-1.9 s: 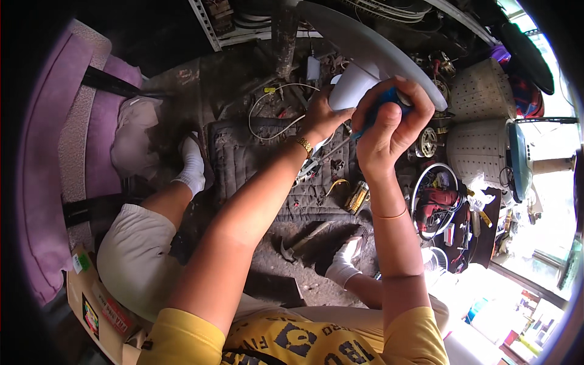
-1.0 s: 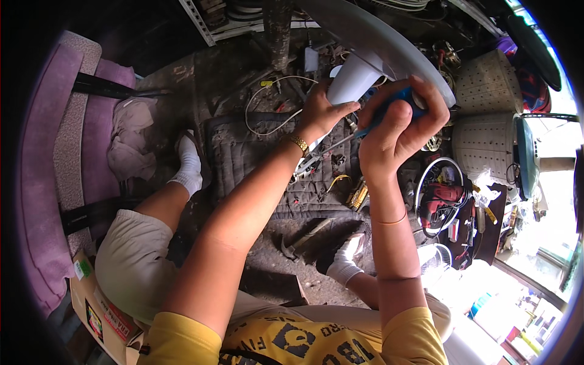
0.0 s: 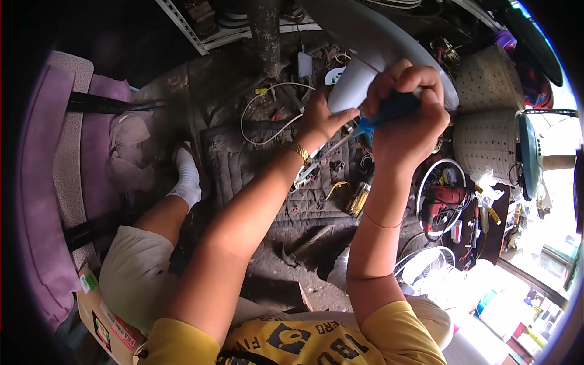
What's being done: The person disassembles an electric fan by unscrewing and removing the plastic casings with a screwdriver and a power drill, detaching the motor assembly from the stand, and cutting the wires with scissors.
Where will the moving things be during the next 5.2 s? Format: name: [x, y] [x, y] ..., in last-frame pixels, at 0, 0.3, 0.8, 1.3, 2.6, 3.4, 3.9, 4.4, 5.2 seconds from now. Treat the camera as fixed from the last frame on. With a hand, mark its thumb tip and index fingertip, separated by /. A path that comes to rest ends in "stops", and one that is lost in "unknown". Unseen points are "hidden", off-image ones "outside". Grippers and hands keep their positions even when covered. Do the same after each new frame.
white fan stand with grey base and motor: [351, 89] [352, 87] [347, 84] [349, 84] [339, 84] [337, 89] [329, 88] [341, 92] [303, 124]
long blue-handled screwdriver: [359, 131] [355, 116] [359, 117] [363, 117] [368, 120] [398, 147] [415, 191] stops
left hand: [359, 115]/[344, 94] [359, 110]/[341, 91] [355, 107]/[339, 91] [357, 108]/[340, 87] [348, 104]/[324, 88] [341, 115]/[318, 84] [333, 111]/[316, 93] [339, 117]/[324, 96] [316, 135]/[307, 118]
right hand: [422, 89]/[392, 79] [406, 67]/[414, 57] [406, 67]/[412, 56] [431, 81]/[416, 63] [439, 92]/[397, 64] [429, 127]/[383, 146] [335, 166]/[344, 165] [313, 163]/[317, 161] [303, 182]/[302, 172]

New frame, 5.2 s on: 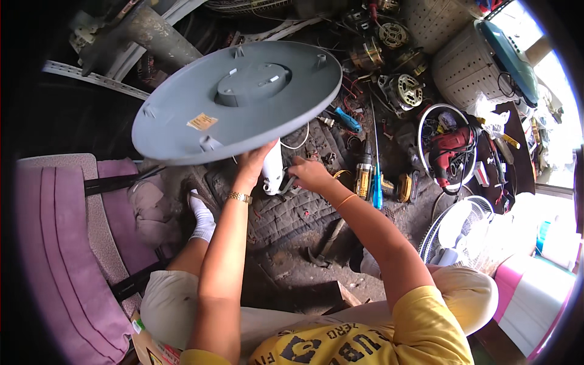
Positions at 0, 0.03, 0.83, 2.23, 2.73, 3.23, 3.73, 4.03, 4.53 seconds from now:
white fan stand with grey base and motor: [260, 137] [260, 139] [298, 239] [266, 214] [266, 214] [265, 213] [267, 214] [263, 214] [276, 212]
long blue-handled screwdriver: [377, 160] [377, 160] [377, 160] [363, 178] [358, 187] [345, 168] [338, 143] [351, 154] [347, 152]
left hand: [272, 141]/[263, 130] [272, 143]/[263, 133] [287, 230]/[300, 225] [274, 149]/[272, 135] [286, 160]/[276, 136] [283, 160]/[274, 137] [283, 159]/[274, 137] [282, 158]/[270, 139] [286, 158]/[284, 146]
right hand: [296, 186]/[291, 177] [296, 185]/[293, 177] [350, 155]/[348, 152] [395, 224]/[388, 212] [388, 222]/[380, 207] [388, 205]/[377, 196] [394, 187]/[378, 172] [390, 185]/[391, 170] [369, 175]/[374, 172]

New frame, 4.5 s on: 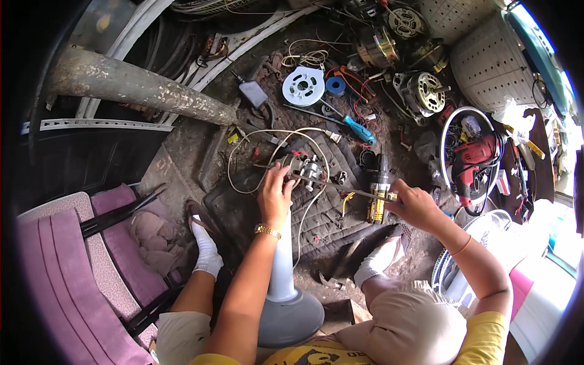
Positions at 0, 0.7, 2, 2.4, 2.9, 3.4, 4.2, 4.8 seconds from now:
long blue-handled screwdriver: [365, 193] [373, 194] [386, 197] [392, 198] [415, 166] [402, 181] [434, 153] [434, 153]
left hand: [291, 182]/[287, 169] [292, 181]/[293, 176] [292, 182]/[294, 176] [292, 182]/[292, 172] [293, 182]/[295, 175] [295, 179]/[294, 172] [313, 182]/[307, 158] [308, 173]/[303, 153]
right hand: [388, 204]/[394, 200] [375, 202]/[384, 195] [363, 194]/[368, 185] [363, 194]/[363, 186] [406, 173]/[410, 170] [392, 212]/[387, 186] [389, 216]/[386, 189] [395, 207]/[390, 176]

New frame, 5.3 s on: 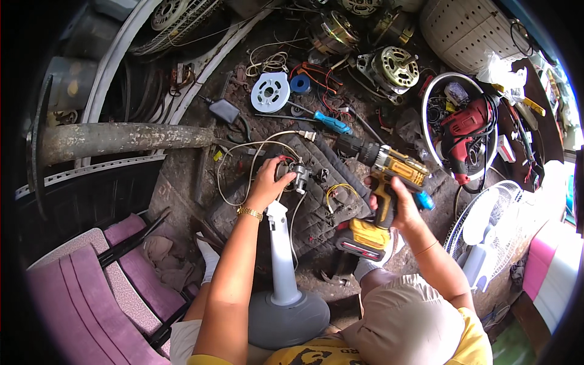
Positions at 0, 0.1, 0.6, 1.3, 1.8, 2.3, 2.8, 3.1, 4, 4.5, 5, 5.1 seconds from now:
white fan stand with grey base and motor: [281, 248] [280, 250] [282, 250] [282, 252] [279, 252] [284, 254] [284, 247] [281, 250] [273, 252] [277, 253] [270, 275] [254, 283]
yellow and black cordless drill: [385, 187] [374, 193] [357, 201] [356, 194] [355, 194] [386, 195] [391, 188] stops
left hand: [291, 179]/[281, 161] [292, 182]/[280, 161] [291, 181]/[280, 160] [291, 181]/[281, 159] [292, 182]/[277, 159] [294, 177]/[289, 177] [279, 168]/[275, 166] [275, 171]/[277, 167] [280, 172]/[268, 171] [283, 175]/[269, 168] [235, 197]/[164, 134] [193, 238]/[71, 130]
right hand: [389, 182]/[369, 175] [373, 186]/[361, 180] [349, 200]/[340, 196] [347, 188]/[339, 188] [350, 187]/[340, 189] [388, 207]/[382, 172] [386, 192]/[375, 168] [300, 173]/[301, 163] [352, 138]/[354, 135] [335, 209]/[333, 203] [254, 281]/[243, 230] [237, 282]/[241, 225]

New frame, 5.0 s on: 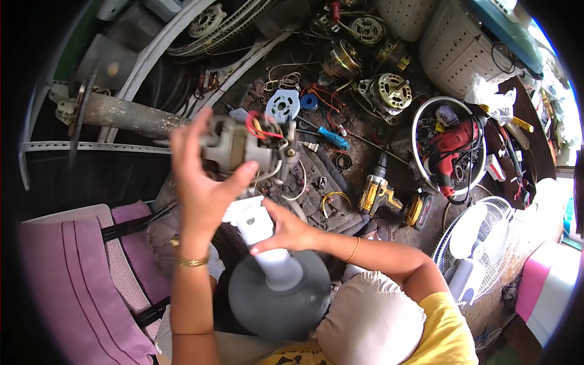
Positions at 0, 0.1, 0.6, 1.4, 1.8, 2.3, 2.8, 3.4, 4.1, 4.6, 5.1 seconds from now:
white fan stand with grey base and motor: [265, 242] [251, 234] [256, 247] [246, 258] [248, 253] [250, 266] [240, 249] [250, 240] [173, 293] [189, 306] [182, 330]
yellow and black cordless drill: [384, 197] [384, 197] [384, 197] [384, 197] [384, 197] [384, 197] [384, 197] [384, 197] [383, 195] [344, 257] outside
short yellow wire: [334, 197] [334, 197] [334, 197] [338, 165] [340, 152] [326, 120] [326, 120] [326, 120] [326, 120] [326, 120] hidden
left hand: [249, 167]/[208, 114] [225, 166]/[159, 87] [218, 284]/[162, 247] [192, 279]/[180, 271] [163, 247]/[176, 243] [167, 248]/[183, 235] [167, 243]/[179, 241] [176, 236]/[176, 242] [162, 290]/[174, 265] [173, 282]/[176, 266] [211, 327]/[169, 301]
right hand: [250, 254]/[247, 212] [236, 247]/[247, 200] [271, 251]/[263, 236] [338, 191]/[335, 189] [338, 157]/[342, 148] [388, 213]/[395, 184] [408, 263]/[421, 246] [407, 260]/[414, 250] [395, 210]/[400, 178] [330, 256]/[338, 241] outside

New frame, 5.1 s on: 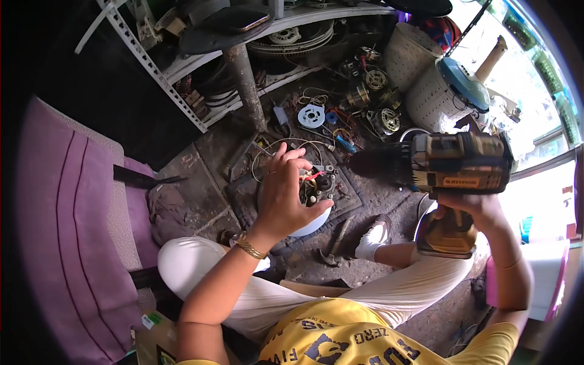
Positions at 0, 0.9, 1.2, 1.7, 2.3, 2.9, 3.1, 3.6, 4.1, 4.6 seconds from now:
white fan stand with grey base and motor: [308, 196] [280, 195] [277, 193] [306, 195] [296, 193] [297, 197] [297, 197] [300, 193] stops
yellow and black cordless drill: [447, 178] [371, 160] [371, 159] [413, 143] [408, 144] [396, 140] [409, 147] [444, 167] [392, 190] [387, 191]
left hand: [327, 200]/[307, 166] [320, 193]/[304, 170] [325, 196]/[309, 176] [312, 183]/[305, 181] [338, 188]/[325, 167] [335, 188]/[327, 170] [337, 186]/[333, 171] [389, 188]/[389, 193] [342, 174]/[340, 174] [372, 251]/[382, 235]
right hand: [439, 199]/[437, 170] [370, 189]/[353, 150] [374, 191]/[353, 142] [401, 173]/[383, 139] [397, 168]/[384, 142] [387, 173]/[372, 154] [394, 175]/[379, 156] [428, 185]/[416, 151] [386, 195]/[379, 177] [376, 188]/[376, 174]

